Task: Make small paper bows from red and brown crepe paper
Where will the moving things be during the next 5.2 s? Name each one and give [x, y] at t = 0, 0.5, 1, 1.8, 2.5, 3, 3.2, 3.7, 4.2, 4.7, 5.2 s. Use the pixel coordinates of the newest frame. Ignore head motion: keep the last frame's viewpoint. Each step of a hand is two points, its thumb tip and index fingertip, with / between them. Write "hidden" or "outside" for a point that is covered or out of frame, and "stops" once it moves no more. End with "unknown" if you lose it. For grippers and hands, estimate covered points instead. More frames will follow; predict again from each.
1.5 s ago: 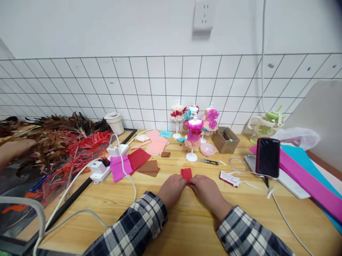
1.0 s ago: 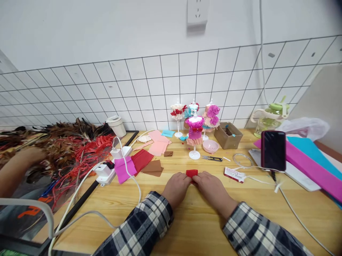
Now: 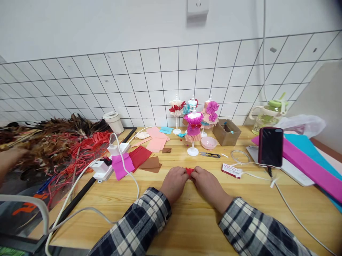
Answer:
red crepe paper piece (bow): [189, 171] [189, 174] [189, 176] [192, 176] [192, 178] [189, 177] [191, 175] [188, 174] [189, 175] [190, 177] [180, 162]
left hand: [187, 179]/[188, 180] [188, 178]/[188, 180] [188, 178]/[188, 180] [189, 179]/[189, 180] [190, 179]/[190, 179] [192, 179]/[191, 176] [191, 177]/[191, 177] [187, 176]/[189, 177] [185, 176]/[188, 175] [186, 179]/[188, 178] [180, 167]/[179, 166]
right hand: [193, 177]/[193, 180] [192, 177]/[193, 180] [192, 178]/[193, 179] [192, 179]/[190, 174] [193, 179]/[191, 175] [193, 178]/[193, 178] [193, 177]/[193, 177] [193, 176]/[191, 174] [241, 169]/[239, 169] [234, 170]/[235, 171] [203, 163]/[200, 165]

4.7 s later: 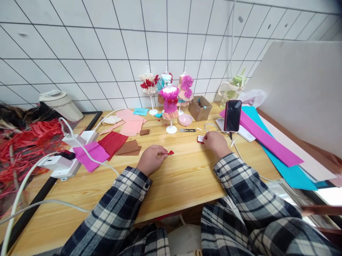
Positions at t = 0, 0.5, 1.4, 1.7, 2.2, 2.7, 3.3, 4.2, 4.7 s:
red crepe paper piece (bow): [170, 153] [159, 141] [160, 141] [160, 141] [163, 142] [166, 142] [166, 143] [169, 155] [162, 142]
left hand: [167, 154]/[168, 154] [160, 145]/[159, 144] [159, 145]/[159, 145] [158, 145]/[159, 145] [160, 146]/[161, 146] [163, 147]/[164, 146] [163, 146]/[164, 146] [166, 156]/[167, 157] [161, 146]/[160, 147]
right hand: [206, 140]/[206, 140] [181, 137]/[178, 139] [160, 148]/[163, 144] [160, 147]/[167, 143] [161, 145]/[168, 143] [162, 146]/[170, 144] [165, 152]/[164, 151] [169, 149]/[167, 150] [165, 148]/[162, 148]

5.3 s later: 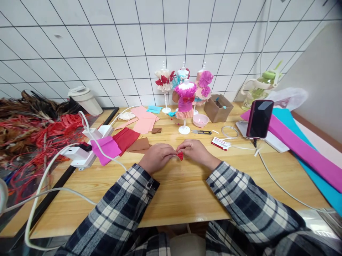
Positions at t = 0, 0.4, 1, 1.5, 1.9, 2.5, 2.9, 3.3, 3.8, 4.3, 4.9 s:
red crepe paper piece (bow): [180, 155] [180, 158] [174, 149] [175, 149] [174, 147] [171, 146] [174, 147] [175, 152] [175, 148] [176, 156] [177, 153]
left hand: [175, 154]/[178, 155] [176, 158]/[177, 158] [174, 151]/[174, 152] [174, 150]/[175, 152] [178, 151]/[175, 148] [179, 148]/[178, 149] [180, 150]/[179, 151] [179, 155]/[178, 157] [178, 150]/[178, 148] [179, 155]/[181, 158] [177, 152]/[180, 157]
right hand: [180, 150]/[177, 152] [180, 153]/[178, 155] [175, 150]/[177, 152] [177, 148]/[174, 144] [178, 146]/[177, 147] [177, 145]/[178, 146] [179, 145]/[182, 148] [176, 148]/[174, 147] [177, 143]/[179, 147] [179, 155]/[173, 149] [178, 149]/[179, 148]

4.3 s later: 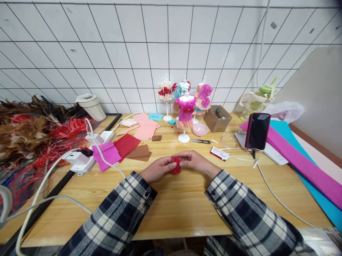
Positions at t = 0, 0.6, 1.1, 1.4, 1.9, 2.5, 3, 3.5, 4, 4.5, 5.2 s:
red crepe paper piece (bow): [175, 166] [176, 162] [170, 153] [168, 153] [164, 149] [168, 152] [170, 154] [168, 152] [169, 154] [171, 155] [166, 155]
black thread snips: [201, 142] [201, 142] [194, 143] [196, 152] [178, 156] [173, 158] [173, 158] [171, 157] [173, 157] [174, 158] [171, 158]
white and red card packet: [220, 154] [220, 154] [220, 154] [226, 157] stops
left hand: [179, 164]/[180, 167] [177, 161]/[179, 167] [169, 154]/[172, 162] [168, 155]/[170, 161] [166, 151]/[167, 157] [169, 154]/[169, 160] [171, 156]/[171, 161] [168, 155]/[169, 161] [169, 155]/[170, 161] [171, 157]/[173, 163] [166, 155]/[166, 161]
right hand: [178, 165]/[173, 158] [178, 159]/[178, 157] [200, 148]/[197, 143] [199, 155]/[200, 152] [177, 155]/[176, 157] [174, 158]/[175, 166] [174, 157]/[174, 164] [174, 157]/[174, 165] [174, 155]/[175, 164] [175, 156]/[173, 165] [172, 158]/[172, 169]

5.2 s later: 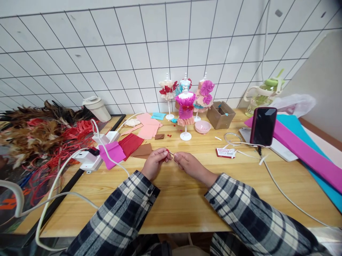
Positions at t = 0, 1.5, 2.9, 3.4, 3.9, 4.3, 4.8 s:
red crepe paper piece (bow): [167, 152] [174, 152] [175, 154] [177, 156] [172, 155] stops
black thread snips: [172, 154] [197, 145] stops
left hand: [168, 152]/[167, 158] [174, 152]/[174, 150] [178, 158]/[172, 147] [179, 161]/[173, 144] [173, 156]/[167, 142] [171, 154]/[165, 143] [170, 153]/[168, 144]
right hand: [173, 155]/[174, 166] [178, 152]/[180, 154] [177, 155]/[177, 149] [177, 155]/[178, 155] [207, 147]/[205, 143] [248, 156]/[244, 143] [232, 161]/[229, 144]

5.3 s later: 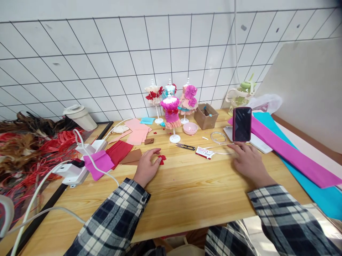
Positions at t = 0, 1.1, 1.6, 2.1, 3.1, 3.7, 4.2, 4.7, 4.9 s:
white tape strip: [223, 154] [222, 164] [207, 179] [223, 153] [221, 158] [226, 160] [226, 160] [224, 160] [229, 161]
left hand: [160, 158]/[160, 150] [222, 182]/[218, 173] [204, 168]/[202, 165] [190, 172]/[188, 166] [179, 171]/[182, 170] [183, 170]/[174, 168] [183, 174]/[183, 168] [182, 174]/[184, 175] [173, 162]/[175, 164]
right hand: [236, 157]/[229, 146] [220, 175]/[215, 163] [212, 181]/[210, 159] [193, 168]/[187, 164] [192, 166]/[191, 167] [195, 168]/[187, 160] [190, 173]/[188, 175] [192, 178]/[190, 180] [195, 174]/[187, 168]

